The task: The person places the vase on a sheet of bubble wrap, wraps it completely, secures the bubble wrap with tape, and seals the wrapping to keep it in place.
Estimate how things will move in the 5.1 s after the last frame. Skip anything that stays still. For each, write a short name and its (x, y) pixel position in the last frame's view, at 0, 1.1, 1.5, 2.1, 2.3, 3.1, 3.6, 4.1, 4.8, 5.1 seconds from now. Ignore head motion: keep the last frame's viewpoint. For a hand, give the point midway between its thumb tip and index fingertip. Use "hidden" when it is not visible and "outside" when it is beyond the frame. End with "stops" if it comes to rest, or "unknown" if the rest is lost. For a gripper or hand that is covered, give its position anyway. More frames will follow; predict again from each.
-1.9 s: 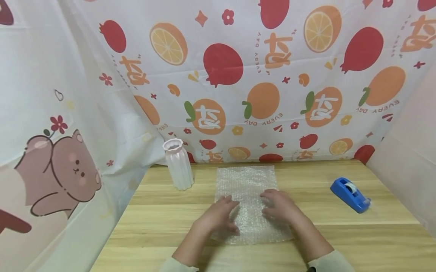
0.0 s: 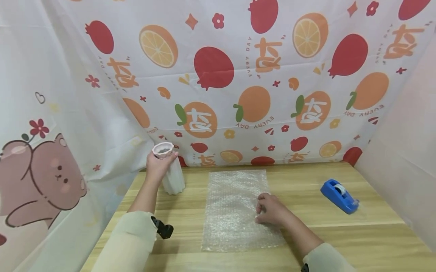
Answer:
white ribbed vase: (170, 170) (170, 169) (170, 169) (170, 169) (168, 170) (173, 171) (182, 175) (188, 178) (202, 177) (209, 178)
left hand: (156, 149) (157, 150) (158, 150) (158, 149) (153, 151) (145, 159) (147, 167) (155, 171) (170, 167) (177, 167)
right hand: (246, 218) (248, 217) (247, 216) (246, 215) (247, 215) (246, 215) (242, 209) (239, 197) (239, 188) (238, 185)

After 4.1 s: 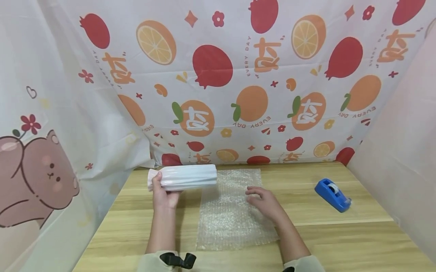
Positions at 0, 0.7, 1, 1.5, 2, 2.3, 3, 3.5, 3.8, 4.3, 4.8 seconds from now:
white ribbed vase: (184, 178) (199, 176) (206, 177) (212, 180) (217, 181) (218, 181) (226, 185) (232, 190) (234, 190) (240, 191) (241, 201)
left hand: (150, 170) (166, 166) (174, 166) (180, 167) (184, 168) (186, 168) (197, 171) (204, 173) (204, 174) (204, 182) (203, 192)
right hand: (235, 196) (236, 187) (235, 185) (232, 189) (236, 191) (238, 185) (244, 180) (244, 182) (246, 182) (251, 183) (251, 190)

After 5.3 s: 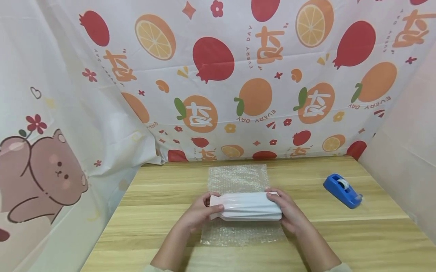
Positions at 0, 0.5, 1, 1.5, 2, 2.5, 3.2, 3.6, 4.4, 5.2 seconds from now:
white ribbed vase: (246, 207) (244, 211) (244, 215) stops
left hand: (211, 204) (207, 210) (209, 215) (209, 216) (209, 214) (208, 214) (207, 215) (208, 215) (209, 215) (228, 214)
right hand: (254, 195) (252, 200) (251, 205) stops

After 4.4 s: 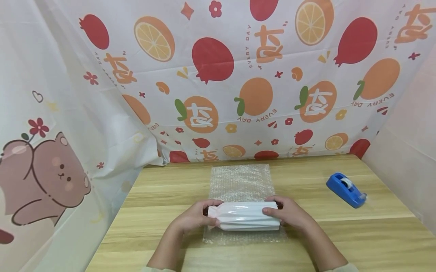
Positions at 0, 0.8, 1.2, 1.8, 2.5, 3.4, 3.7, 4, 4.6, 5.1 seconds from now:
left hand: (210, 215) (229, 214) (240, 215) (240, 214) (241, 215) (241, 208) (243, 216) (238, 217) (233, 212) (243, 214)
right hand: (253, 206) (253, 206) (253, 206) (252, 230) (257, 243) (256, 228) (255, 224) (256, 225) (257, 221) (257, 215)

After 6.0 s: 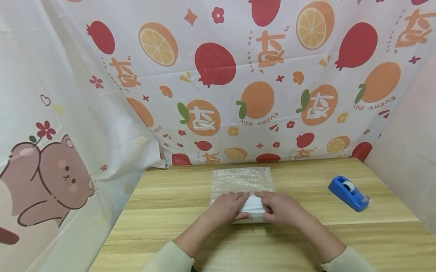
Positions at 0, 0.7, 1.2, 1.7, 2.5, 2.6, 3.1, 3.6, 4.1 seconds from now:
left hand: (240, 205) (240, 204) (240, 201) (240, 200) (237, 200) (236, 200) (235, 198) (235, 196) (232, 198)
right hand: (257, 215) (240, 203) (239, 200) (237, 196) (238, 194) stops

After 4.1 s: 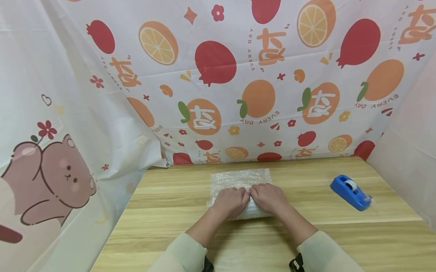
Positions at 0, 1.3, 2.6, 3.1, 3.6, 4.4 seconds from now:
left hand: (233, 197) (237, 197) (236, 195) (233, 192) (234, 188) (230, 198)

